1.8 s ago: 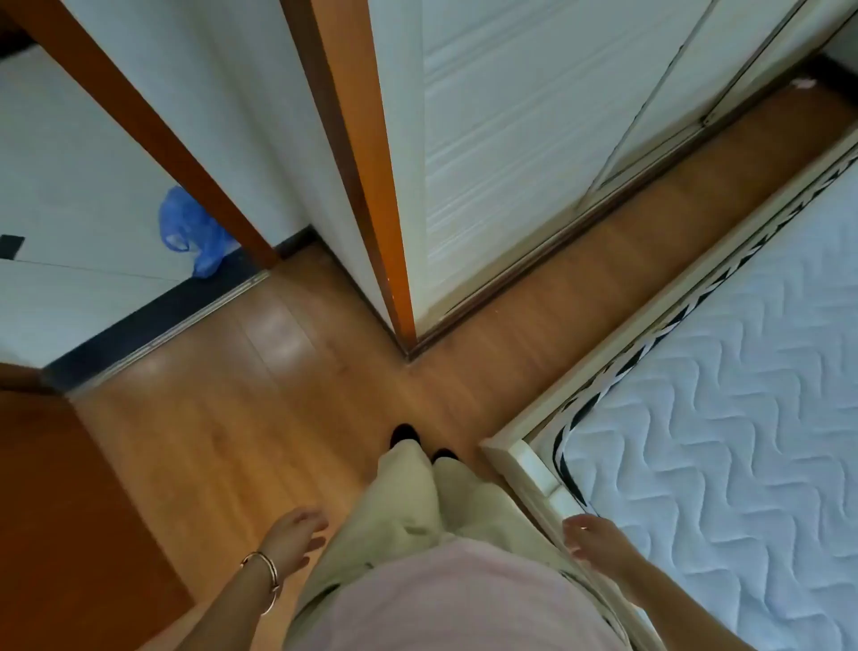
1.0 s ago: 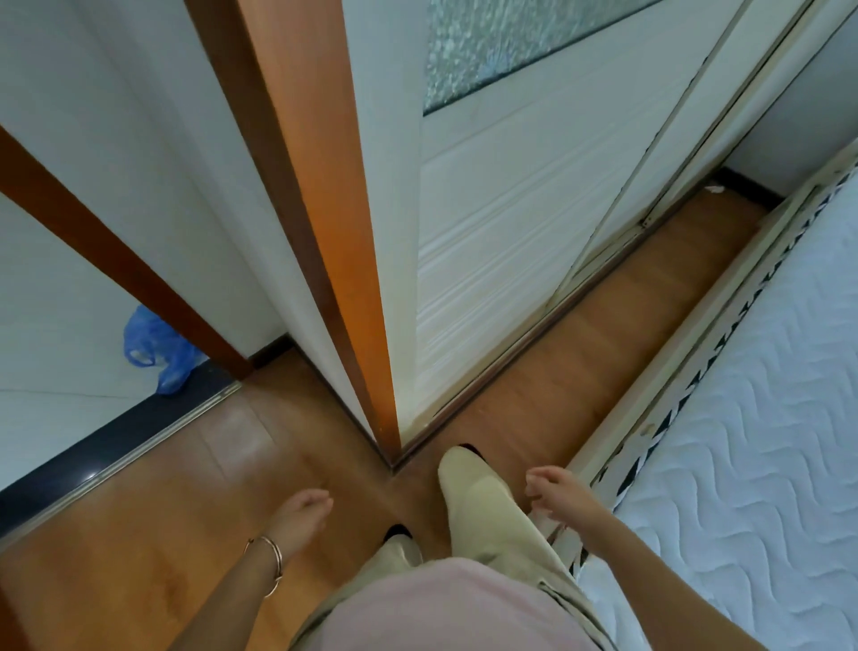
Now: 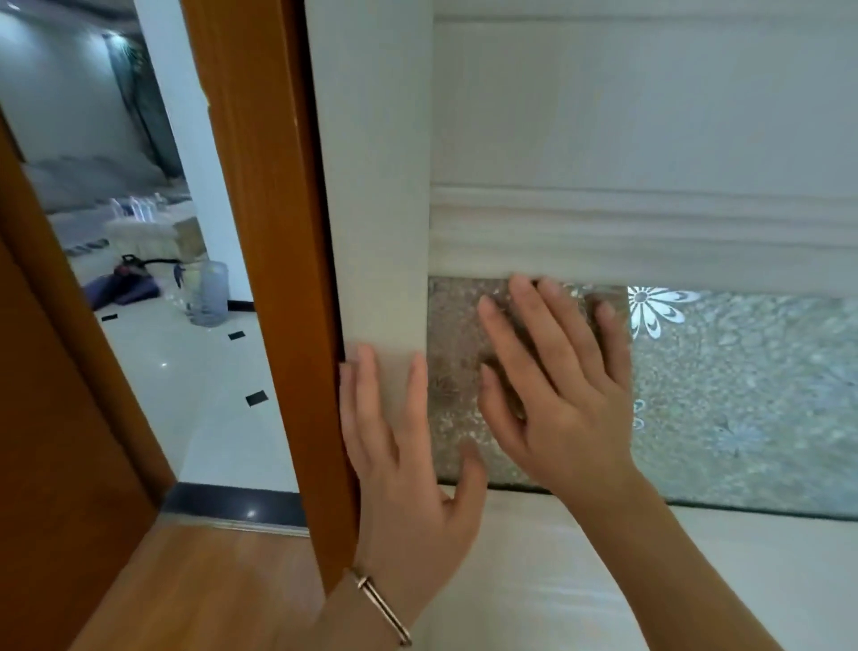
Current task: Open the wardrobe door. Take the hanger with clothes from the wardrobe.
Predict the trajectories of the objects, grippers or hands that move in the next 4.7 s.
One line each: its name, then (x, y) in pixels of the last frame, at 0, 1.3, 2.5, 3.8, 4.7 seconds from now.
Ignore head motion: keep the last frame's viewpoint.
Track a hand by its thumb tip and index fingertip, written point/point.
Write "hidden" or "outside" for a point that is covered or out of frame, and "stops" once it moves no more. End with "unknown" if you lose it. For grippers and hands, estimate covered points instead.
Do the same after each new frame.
white sliding wardrobe door: (617, 336) outside outside hidden hidden
navy shorts and dark trousers on two hangers: hidden (497, 311) (497, 311) (497, 311) (486, 200)
left hand: (472, 439)/(412, 350) outside outside (712, 246)/(711, 228) outside
right hand: (491, 351)/(490, 289) outside outside (743, 240)/(756, 196) outside

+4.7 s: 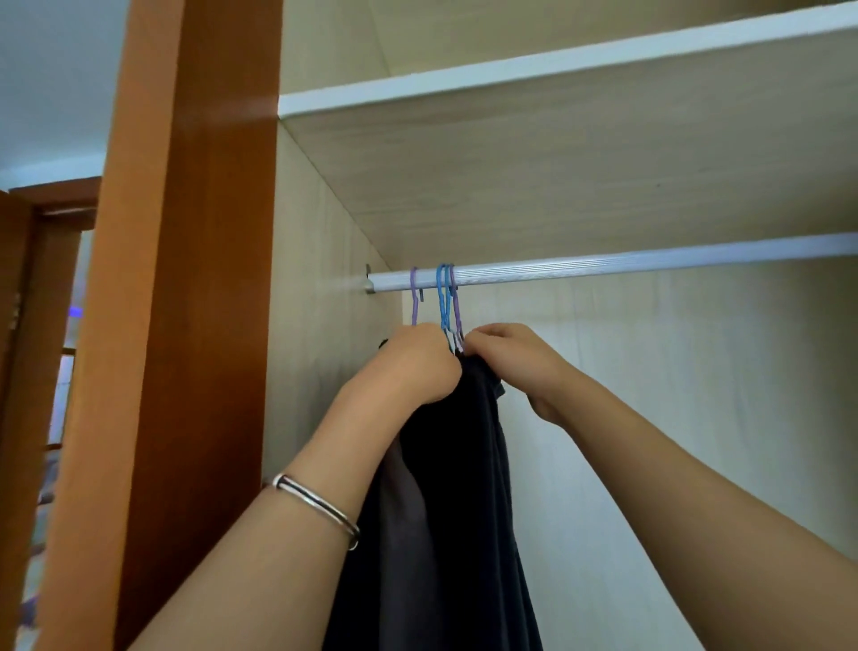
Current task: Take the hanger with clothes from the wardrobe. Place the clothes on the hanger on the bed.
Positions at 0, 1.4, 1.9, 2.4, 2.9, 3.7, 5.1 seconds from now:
navy shorts and dark trousers on two hangers: (476, 503) (535, 490) (548, 498) outside hidden hidden hidden
left hand: (437, 354)/(437, 367) (485, 357)/(473, 357) (506, 333)/(514, 351) (566, 545)/(586, 575) unknown
right hand: (465, 353)/(472, 362) (510, 360)/(507, 365) (522, 349)/(517, 366) (557, 635)/outside outside unknown

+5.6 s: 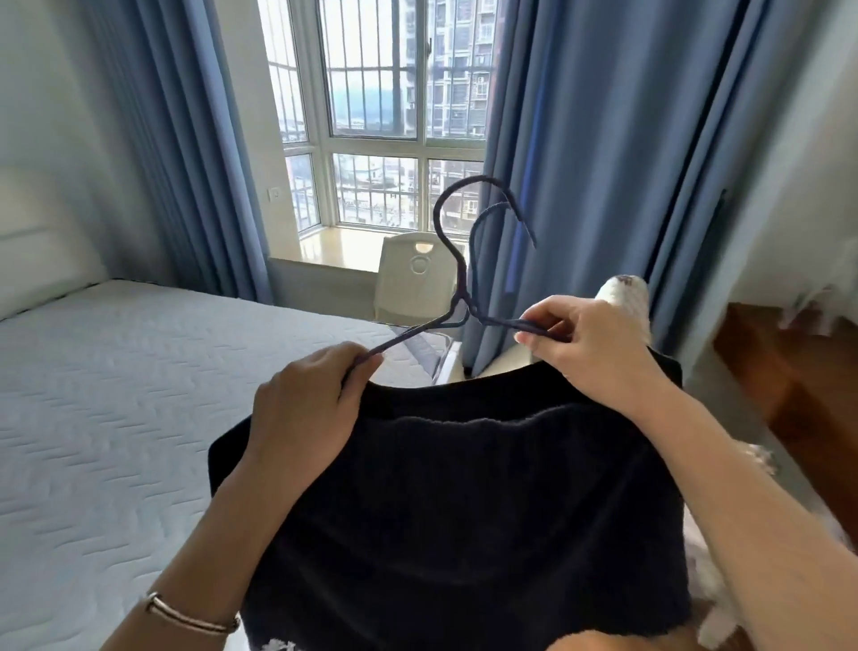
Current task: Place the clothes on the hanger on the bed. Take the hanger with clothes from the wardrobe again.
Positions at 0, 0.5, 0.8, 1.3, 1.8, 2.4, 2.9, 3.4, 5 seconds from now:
navy shorts and dark trousers on two hangers: (463, 517) (424, 362) (383, 331) (329, 324) (301, 373) (302, 419) (302, 419) (302, 419) hidden
left hand: (379, 347)/(370, 352) (382, 240)/(366, 255) (329, 227)/(319, 235) (251, 231)/(244, 241) (223, 295)/(221, 307) (230, 399)/(232, 399) (308, 471)/(309, 472) (482, 501)/(484, 509) unknown
right hand: (512, 336)/(509, 332) (459, 257)/(439, 227) (403, 219)/(412, 218) (314, 215)/(325, 217) (277, 277)/(285, 278) (291, 344)/(296, 350) (345, 373)/(343, 377) (417, 406)/(417, 410) outside

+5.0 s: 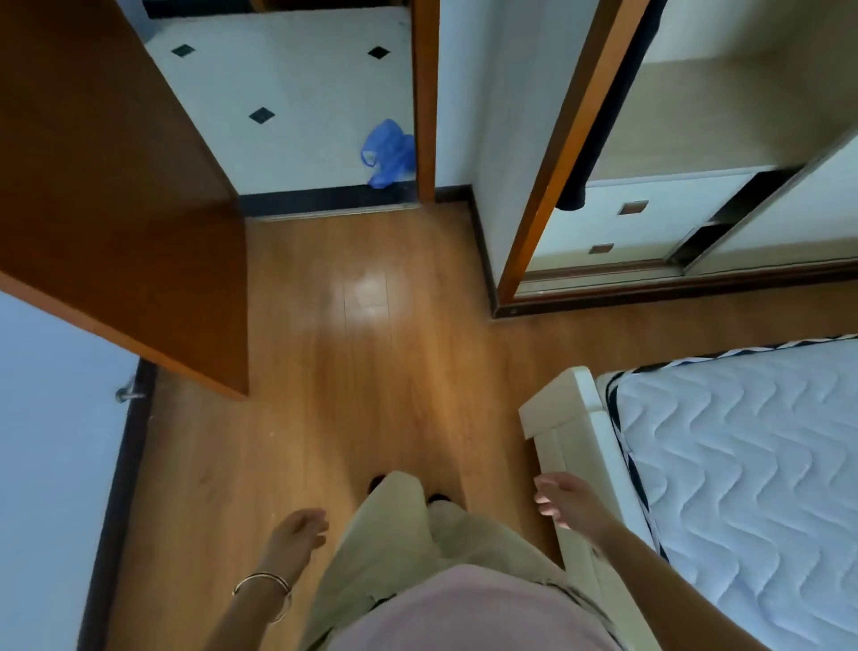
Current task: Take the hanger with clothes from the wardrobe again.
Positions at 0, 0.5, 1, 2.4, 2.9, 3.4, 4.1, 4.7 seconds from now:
black trousers on purple hanger: (603, 121) (603, 121) (603, 121) (603, 121) (603, 121) (603, 121) outside outside

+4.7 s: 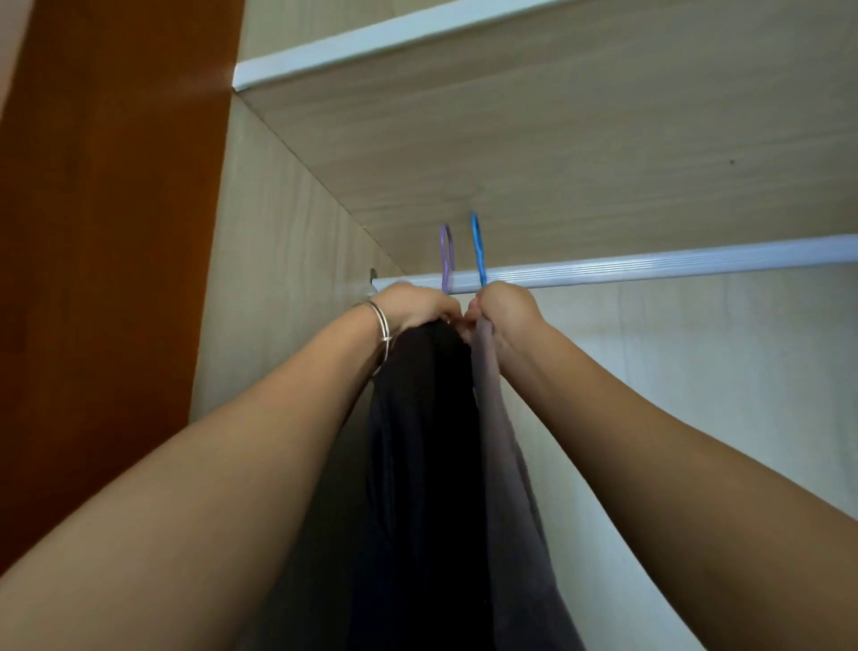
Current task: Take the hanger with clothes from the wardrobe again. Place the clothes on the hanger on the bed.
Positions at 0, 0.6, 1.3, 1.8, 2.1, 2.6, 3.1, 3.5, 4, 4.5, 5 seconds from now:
gray T-shirt on blue hanger: (516, 510) outside hidden hidden hidden hidden hidden hidden hidden hidden hidden
black trousers on purple hanger: (422, 490) outside hidden hidden hidden hidden hidden hidden hidden hidden hidden
left hand: (460, 313)/(450, 318) (507, 572)/(505, 642) unknown
right hand: (481, 310)/(477, 301) (439, 484)/(442, 499) unknown

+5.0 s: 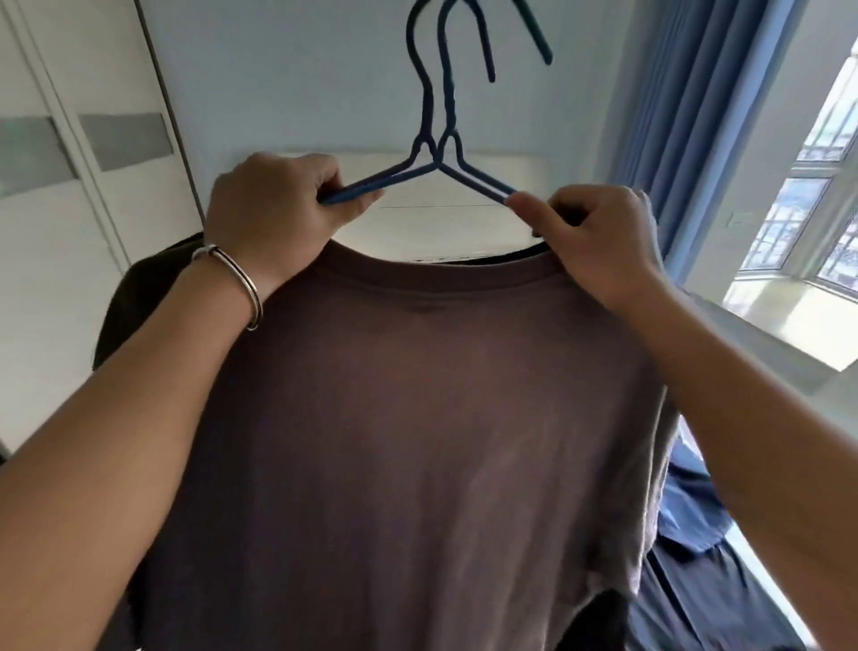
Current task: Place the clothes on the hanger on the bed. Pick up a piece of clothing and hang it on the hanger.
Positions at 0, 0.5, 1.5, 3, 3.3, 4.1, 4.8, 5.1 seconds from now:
gray T-shirt on blue hanger: (402, 456) (359, 420) (384, 429) (377, 440) (373, 418) (235, 398) outside hidden
black trousers on purple hanger: (597, 624) (453, 449) (457, 424) (372, 386) (372, 386) (372, 386) hidden hidden
left hand: (379, 178)/(332, 194) (347, 311)/(321, 319) (360, 361)/(353, 361) (359, 416)/(357, 411) (373, 351)/(375, 353) (171, 260)/(196, 246) unknown
right hand: (511, 185)/(542, 228) (403, 305)/(422, 323) (411, 358)/(413, 360) (386, 384)/(386, 385) (372, 358)/(367, 363) (275, 245)/(258, 231) outside unknown

